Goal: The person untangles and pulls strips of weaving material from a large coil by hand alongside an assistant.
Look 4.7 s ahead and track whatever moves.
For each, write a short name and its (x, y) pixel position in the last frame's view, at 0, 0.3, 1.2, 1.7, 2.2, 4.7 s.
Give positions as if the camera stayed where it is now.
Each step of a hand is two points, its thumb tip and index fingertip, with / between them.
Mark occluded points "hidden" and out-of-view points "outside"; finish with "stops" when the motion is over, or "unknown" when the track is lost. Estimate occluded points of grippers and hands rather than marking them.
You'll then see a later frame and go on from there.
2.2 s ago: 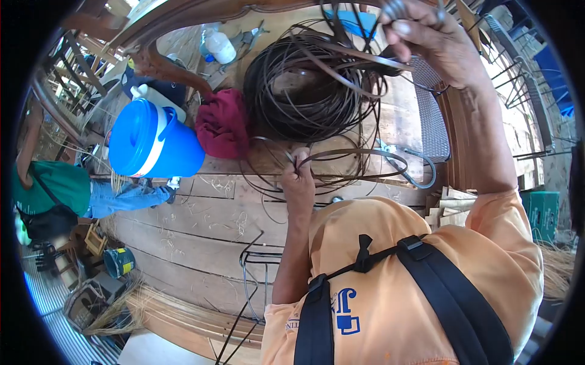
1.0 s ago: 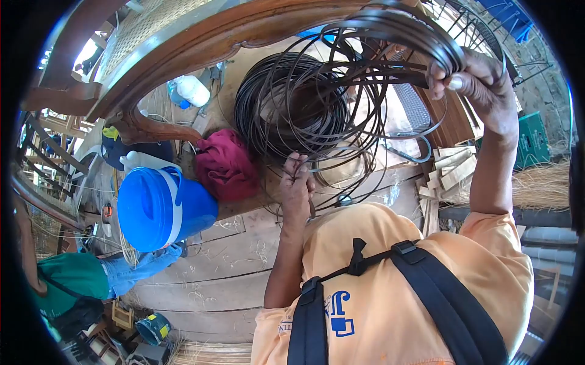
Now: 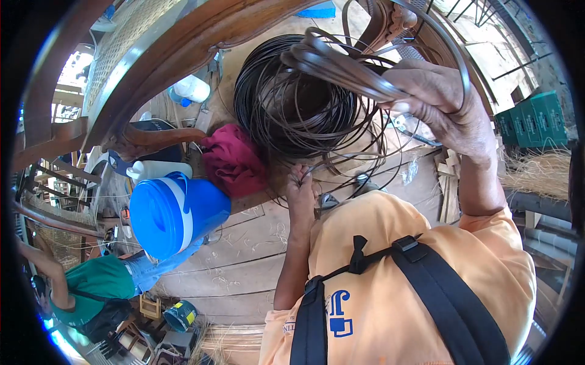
loose bundle of dark brown weaving strips: (338, 87) (296, 99) (302, 109) (297, 102) (303, 91) (305, 96)
left hand: (311, 173)/(308, 165) (306, 162)/(305, 156) (284, 130)/(284, 132) (271, 114)/(270, 116) (278, 110)/(275, 111) (267, 132)/(267, 131)
right hand: (395, 110)/(381, 84) (311, 111)/(298, 92) (313, 129)/(300, 110) (308, 71)/(310, 68) (319, 40)/(319, 36) (315, 59)/(300, 50)

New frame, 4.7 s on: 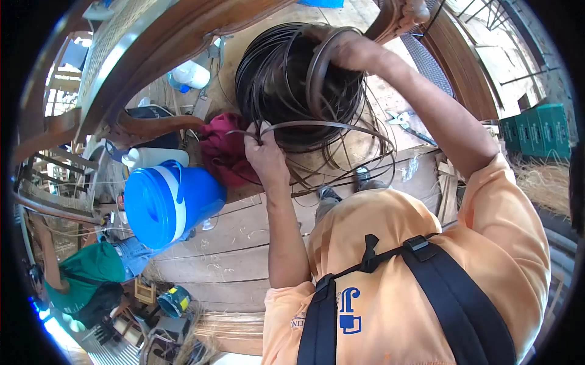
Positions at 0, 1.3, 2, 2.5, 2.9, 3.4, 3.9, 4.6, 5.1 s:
loose bundle of dark brown weaving strips: (306, 87) (329, 97) (315, 109) (308, 106) (308, 102) (316, 102) (320, 100) (319, 105) (313, 118)
left hand: (265, 123)/(265, 122) (317, 135)/(308, 134) (311, 141)/(305, 139) (310, 144)/(304, 139) (308, 150)/(303, 145) (314, 140)/(316, 142) (301, 124)/(308, 124) (288, 126)/(292, 120) (284, 139)/(285, 133)
right hand: (319, 49)/(303, 39) (353, 100)/(349, 96) (315, 94)/(311, 94) (313, 92)/(313, 90) (318, 72)/(321, 69) (348, 127)/(338, 119) (342, 148)/(324, 140) (361, 98)/(351, 97) (352, 93)/(344, 92)

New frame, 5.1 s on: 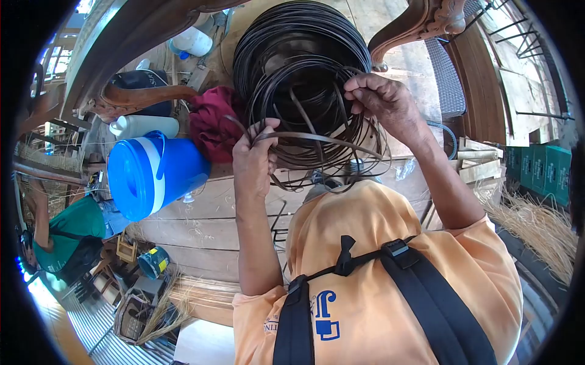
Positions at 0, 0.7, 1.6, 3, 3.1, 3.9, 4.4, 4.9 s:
loose bundle of dark brown weaving strips: (306, 111) (319, 99) (308, 90) (303, 95) (301, 96) (319, 85) (318, 94) (329, 110)
left hand: (271, 129)/(274, 122) (282, 117)/(283, 119) (284, 111)/(271, 107) (277, 110)/(275, 107) (274, 108)/(273, 105) (263, 84)/(268, 93) (281, 119)/(282, 123) (314, 152)/(314, 154)
right hand: (355, 92)/(346, 89) (311, 151)/(302, 140) (295, 65)/(299, 64) (310, 68)/(309, 66) (311, 81)/(312, 80) (339, 27)/(336, 24) (344, 50)/(338, 43) (379, 150)/(375, 137)

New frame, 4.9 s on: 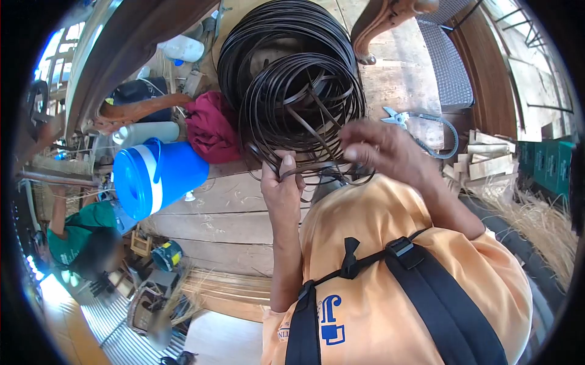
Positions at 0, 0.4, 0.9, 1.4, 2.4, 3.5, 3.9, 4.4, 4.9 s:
loose bundle of dark brown weaving strips: (302, 111) (295, 109) (291, 111) (279, 98) (269, 101) (291, 149) (290, 162) (294, 141) (283, 85)
left hand: (287, 156)/(289, 157) (264, 152)/(268, 154) (253, 133)/(254, 130) (224, 98)/(226, 101) (226, 115)/(229, 117) (242, 184)/(238, 177) (206, 259)/(201, 250) (226, 244)/(225, 227) (267, 95)/(226, 92)
right hand: (347, 152)/(346, 138) (325, 151)/(327, 133) (271, 173)/(260, 161) (294, 165)/(289, 147) (316, 143)/(313, 130) (328, 128)/(327, 115) (366, 178)/(362, 166) (334, 89)/(319, 84) (287, 49)/(291, 48)

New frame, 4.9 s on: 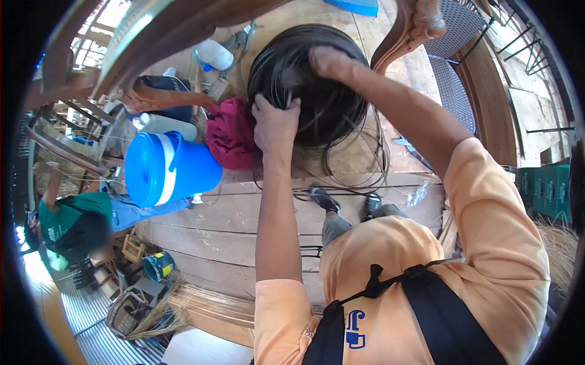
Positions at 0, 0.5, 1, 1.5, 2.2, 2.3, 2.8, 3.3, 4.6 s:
loose bundle of dark brown weaving strips: (309, 99) (313, 105) (302, 108) (308, 113) (304, 113) (299, 108) (305, 114) (315, 114) (305, 104)
left hand: (296, 104)/(257, 95) (275, 92)/(253, 93) (273, 100)/(256, 101) (275, 93)/(258, 95) (270, 91)/(262, 93) (269, 92)/(261, 94) (253, 111)/(254, 108) (296, 140)/(301, 151) (266, 147)/(265, 144)
right hand: (315, 67)/(318, 67) (303, 71)/(305, 67) (264, 81)/(263, 76) (286, 70)/(284, 64) (298, 114)/(295, 112) (296, 123)/(289, 117) (310, 62)/(306, 60) (305, 98)/(304, 95) (308, 61)/(311, 66)

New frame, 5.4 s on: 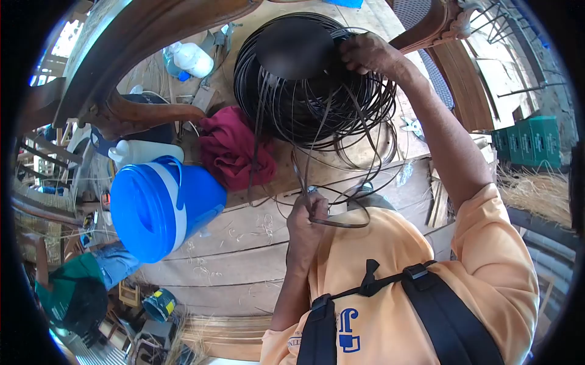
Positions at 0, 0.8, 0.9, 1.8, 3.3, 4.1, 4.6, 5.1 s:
loose bundle of dark brown weaving strips: (324, 105) (312, 112) (312, 115) (298, 119) (299, 115) (324, 106) (336, 132) (313, 121)
left hand: (324, 201)/(321, 200) (312, 113)/(306, 95) (313, 118)/(308, 101) (284, 124)/(277, 104) (279, 109)/(273, 89) (298, 129)/(297, 114) (312, 180)/(309, 171) (309, 123)/(287, 94)
right hand: (349, 55)/(341, 51) (299, 99)/(301, 94) (301, 97)/(302, 93) (284, 93)/(285, 89) (296, 66)/(288, 55) (315, 48)/(314, 55) (339, 99)/(339, 75) (356, 111)/(340, 99)

